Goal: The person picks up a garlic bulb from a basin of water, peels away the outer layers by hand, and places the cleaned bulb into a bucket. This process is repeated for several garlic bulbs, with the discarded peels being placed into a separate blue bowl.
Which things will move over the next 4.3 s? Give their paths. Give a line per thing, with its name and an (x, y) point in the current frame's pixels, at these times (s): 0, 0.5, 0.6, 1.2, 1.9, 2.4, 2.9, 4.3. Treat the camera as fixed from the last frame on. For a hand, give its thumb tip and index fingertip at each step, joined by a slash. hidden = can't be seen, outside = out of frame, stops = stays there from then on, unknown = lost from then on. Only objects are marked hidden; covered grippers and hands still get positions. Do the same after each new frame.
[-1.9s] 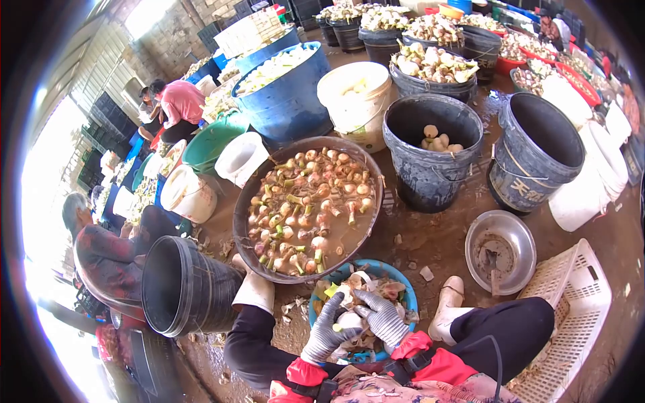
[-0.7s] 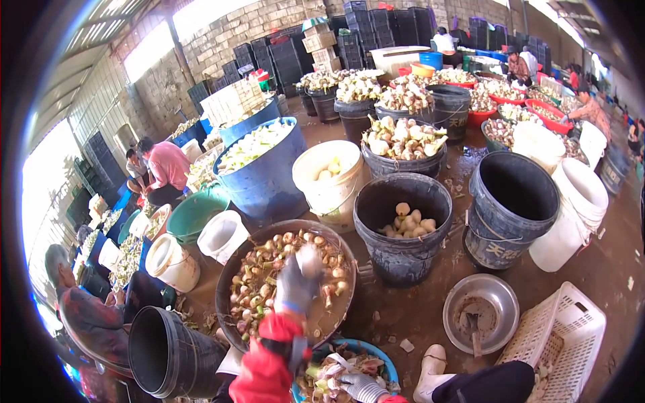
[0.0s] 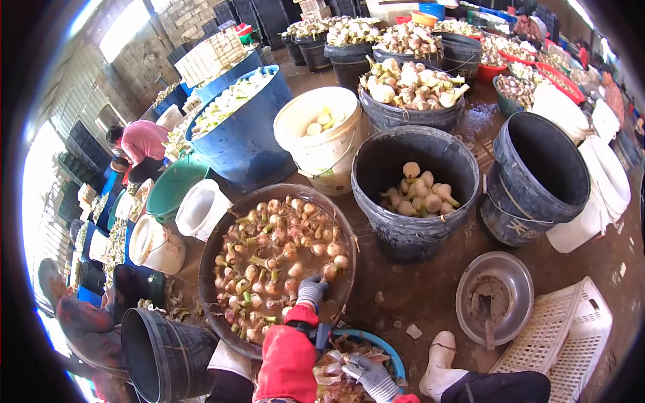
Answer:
garlic bulb: (330, 271) (332, 377) (331, 386) (337, 397) outside (311, 397) (270, 393) (280, 388)
left hand: (329, 283)/(320, 278) (327, 392)/(318, 373) (339, 402)/(317, 378) outside/(329, 391) (296, 396)/(310, 385) (270, 380)/(278, 366) (251, 388)/(263, 384) (290, 395)/(289, 382)
right hand: (349, 368)/(340, 364) (338, 387)/(341, 363) (340, 390)/(338, 371) (344, 391)/(344, 376) outside/(327, 398) outside outside (352, 400)/(345, 396)

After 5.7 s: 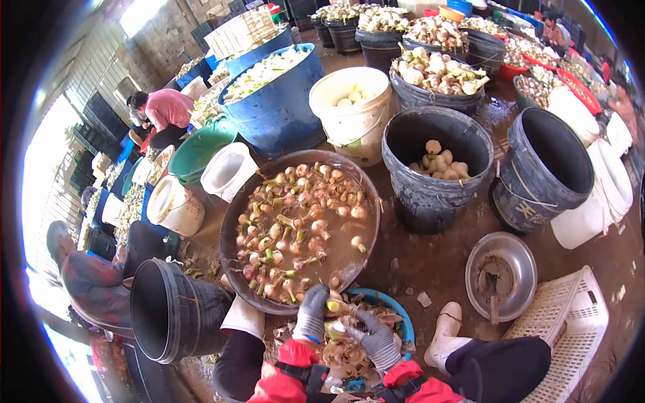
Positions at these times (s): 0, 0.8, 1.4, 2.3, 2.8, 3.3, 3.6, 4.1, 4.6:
garlic bulb: (334, 303) (339, 344) (337, 341) (297, 348) (304, 325) (361, 49) hidden hidden hidden
garlic bulb: hidden hidden hidden hidden hidden hidden hidden (343, 301) (350, 345)
left hand: (324, 291)/(328, 288) (315, 340)/(337, 334) (314, 330)/(334, 323) (264, 343)/(291, 334) (278, 318)/(300, 314) (328, 207)/(329, 205) (344, 281)/(338, 270) (339, 301)/(347, 302) (362, 360)/(350, 338)
right hand: (349, 331)/(353, 315) (361, 346)/(355, 334) (359, 345)/(354, 335) (383, 329)/(382, 315) (358, 355)/(356, 345) (358, 329)/(358, 323) (361, 323)/(356, 324) (367, 322)/(367, 310) (358, 346)/(360, 328)

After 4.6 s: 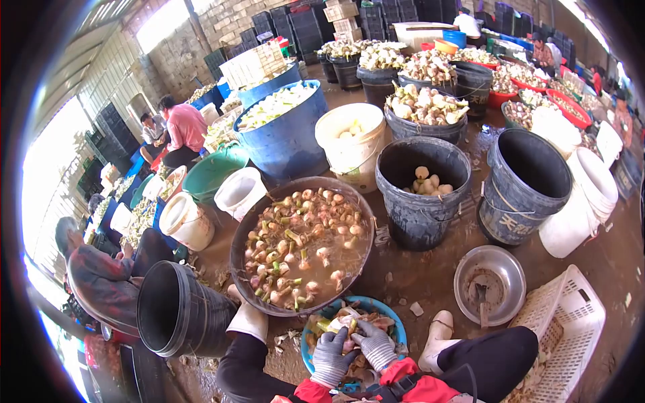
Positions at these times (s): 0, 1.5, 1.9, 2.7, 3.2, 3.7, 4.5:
garlic bulb: (345, 335) (346, 339) (348, 343) (339, 348) (333, 348) (332, 341) hidden
left hand: (356, 350)/(345, 329) (338, 340)/(342, 337) (334, 350)/(334, 335) (327, 342)/(335, 332) (345, 351)/(327, 330) (325, 340)/(326, 331) (281, 277)/(280, 275)
right hand: (352, 336)/(355, 322) (354, 335)/(351, 329) (367, 325)/(367, 320) (369, 324)/(366, 317) (351, 341)/(352, 330) (349, 338)/(346, 326) (353, 335)/(354, 334)

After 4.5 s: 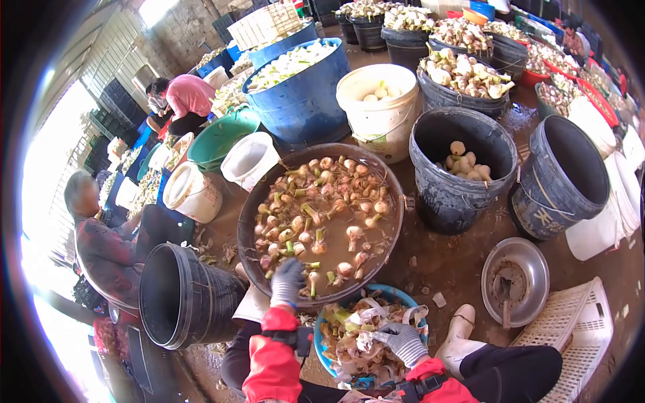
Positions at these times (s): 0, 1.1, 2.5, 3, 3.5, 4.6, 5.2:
garlic bulb: hidden (363, 335) (367, 336) (364, 349) (350, 357) (168, 291) hidden
garlic bulb: hidden hidden (294, 275) (294, 275) (294, 275) (294, 275) (317, 283)
left hand: (295, 264)/(294, 261) (371, 345)/(355, 329) (353, 334)/(368, 332) (361, 353)/(361, 340) (353, 371)/(353, 344) (214, 281)/(219, 277) (326, 286)/(322, 277)
right hand: (376, 337)/(376, 334) (372, 335)/(376, 317) (380, 336)/(374, 327) (376, 342)/(370, 335) (373, 344)/(372, 331) (377, 336)/(374, 330) (371, 323)/(369, 315)

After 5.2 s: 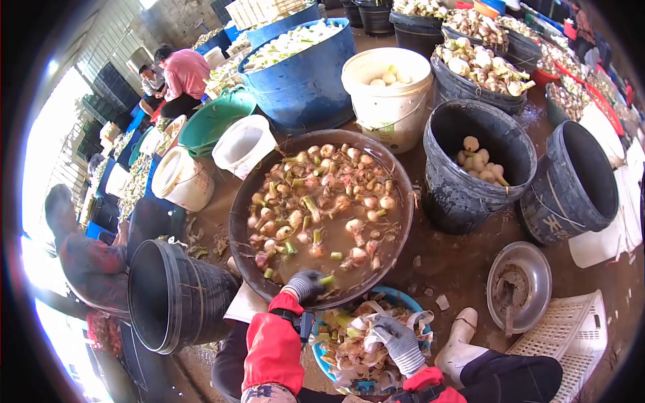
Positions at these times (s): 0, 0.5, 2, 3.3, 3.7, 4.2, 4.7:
garlic bulb: (315, 283) (368, 345) (362, 337) (346, 349) (332, 338) (389, 216) (494, 156)
left hand: (325, 287)/(321, 277) (377, 363)/(366, 332) (356, 359)/(357, 340) (364, 377)/(346, 346) (318, 355)/(328, 345) (414, 284)/(417, 270) (307, 278)/(302, 272)
right hand: (377, 334)/(374, 325) (379, 345)/(381, 329) (391, 352)/(386, 339) (372, 364)/(367, 355) (416, 347)/(412, 337) (388, 348)/(383, 342) (379, 346)/(374, 337)

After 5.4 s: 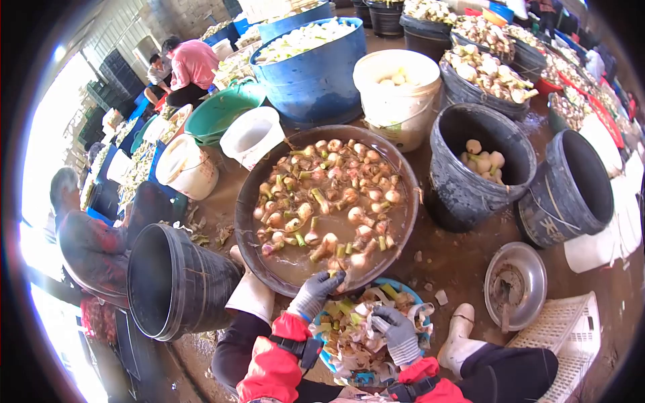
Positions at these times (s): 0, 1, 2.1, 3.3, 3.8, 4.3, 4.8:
garlic bulb: (335, 270) (363, 341) (362, 334) (358, 347) stops
left hand: (342, 284)/(343, 282) (347, 347)/(359, 336) (355, 338)/(362, 333) (361, 367)/(358, 335) (361, 358)/(358, 337) (333, 341)/(345, 332) (366, 356)/(354, 347)
right hand: (376, 321)/(373, 312) (382, 346)/(376, 331) (380, 340)/(377, 333) (374, 347)/(372, 331) (373, 348)/(371, 334) (387, 353)/(381, 336) (368, 350)/(364, 337)

